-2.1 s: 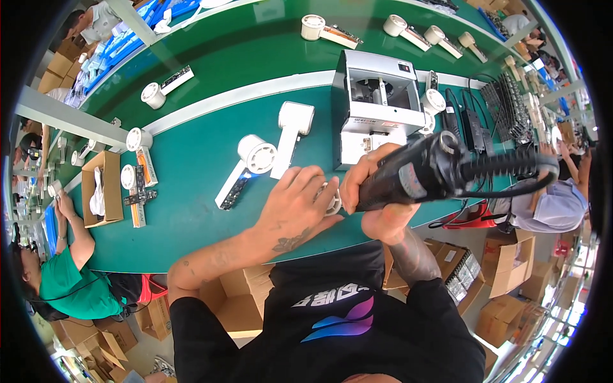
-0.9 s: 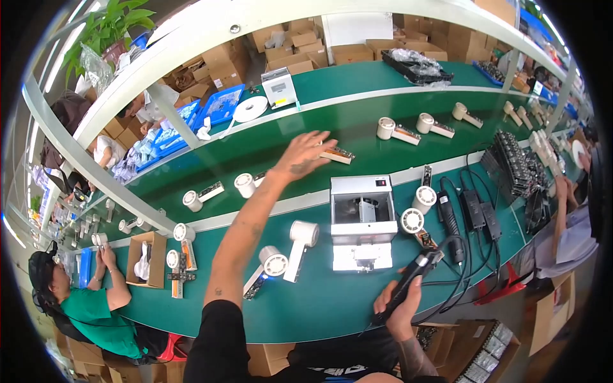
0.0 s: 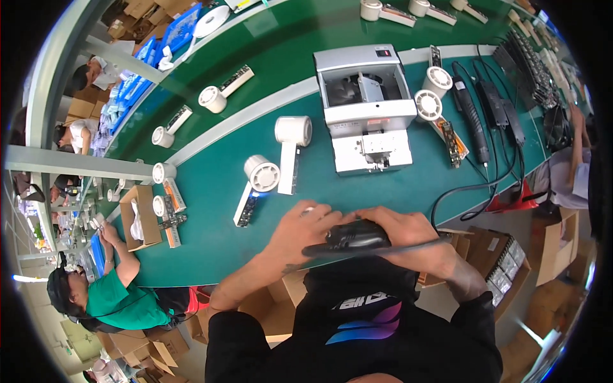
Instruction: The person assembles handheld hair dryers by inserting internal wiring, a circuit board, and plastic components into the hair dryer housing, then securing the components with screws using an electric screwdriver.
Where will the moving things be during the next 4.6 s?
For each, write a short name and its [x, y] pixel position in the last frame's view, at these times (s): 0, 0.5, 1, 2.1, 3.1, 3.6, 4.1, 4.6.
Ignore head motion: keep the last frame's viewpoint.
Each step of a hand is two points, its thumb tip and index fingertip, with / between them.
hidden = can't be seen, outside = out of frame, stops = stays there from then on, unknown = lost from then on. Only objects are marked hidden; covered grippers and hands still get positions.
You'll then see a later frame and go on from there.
black electric screwdriver: [356, 237] [374, 220] [378, 224] [376, 249] [392, 230] [513, 208] [427, 118] [436, 156]
white hair dryer housing with circuit board: [312, 133] [334, 231] [332, 228] [334, 232] [345, 233] [354, 224] [347, 212] [345, 211]
left hand: [328, 242]/[350, 224] [332, 236]/[335, 220] [333, 234]/[338, 217] [332, 243]/[336, 228] [340, 239]/[352, 227] [345, 232]/[353, 217] [342, 222]/[344, 204] [344, 221]/[349, 205]
right hand: [369, 247]/[368, 217] [379, 234]/[381, 206] [382, 238]/[385, 210] [371, 248]/[381, 229] [373, 247]/[391, 225] [553, 249]/[512, 149] [428, 161]/[394, 83] [450, 195]/[414, 116]

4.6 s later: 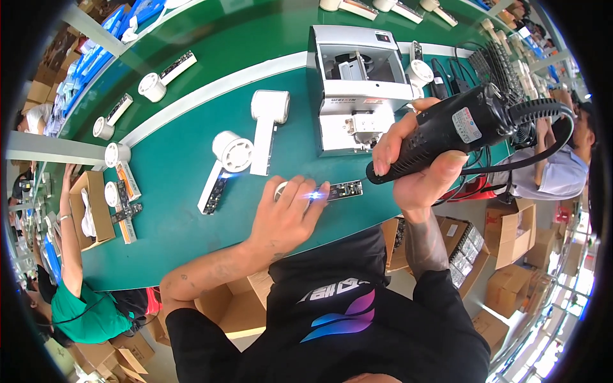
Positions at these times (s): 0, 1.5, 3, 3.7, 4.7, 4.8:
black electric screwdriver: [441, 132] [447, 147] [397, 132] [480, 98] [406, 172] [411, 175]
left hand: [318, 204]/[326, 185] [319, 205]/[325, 186] [317, 215]/[309, 173] [317, 212]/[315, 171] stops
right hand: [466, 165]/[411, 96] [480, 181]/[418, 113] [409, 182]/[349, 105] [519, 148]/[440, 52] [416, 231]/[351, 141] [405, 231]/[349, 150]

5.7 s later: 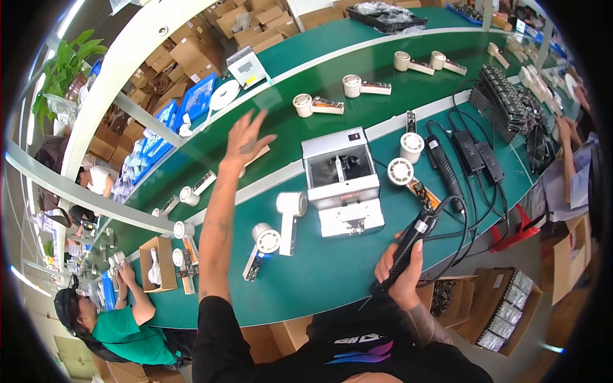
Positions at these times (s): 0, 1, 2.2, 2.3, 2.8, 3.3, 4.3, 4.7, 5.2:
black electric screwdriver: [404, 252] [349, 268] [364, 275] [366, 277] [361, 278] [356, 288] [429, 242] [398, 199] [383, 216]
white hair dryer housing with circuit board: [316, 105] hidden [327, 274] [325, 273] [323, 272] [323, 276] [332, 276] [331, 272] [330, 268]
left hand: [274, 141]/[267, 114] [313, 279]/[323, 268] [322, 288]/[321, 279] [327, 288]/[323, 280] [328, 289]/[321, 280] [327, 288]/[327, 271] [332, 283]/[341, 274] [326, 282]/[341, 267] [328, 280]/[340, 266]
right hand: [421, 241]/[395, 237] [353, 287]/[354, 260] [365, 284]/[364, 261] [366, 285]/[366, 263] [367, 285]/[364, 263] [366, 291]/[360, 270] [434, 239]/[421, 216] [410, 230]/[385, 153] [373, 241]/[372, 187]

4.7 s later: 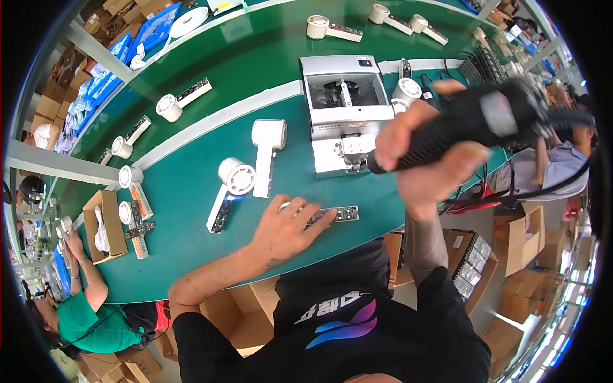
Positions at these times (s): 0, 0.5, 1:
black electric screwdriver: [460, 126] [427, 145] [422, 154]
right hand: [490, 158]/[434, 79] [433, 169]/[400, 114] [426, 181]/[396, 126]

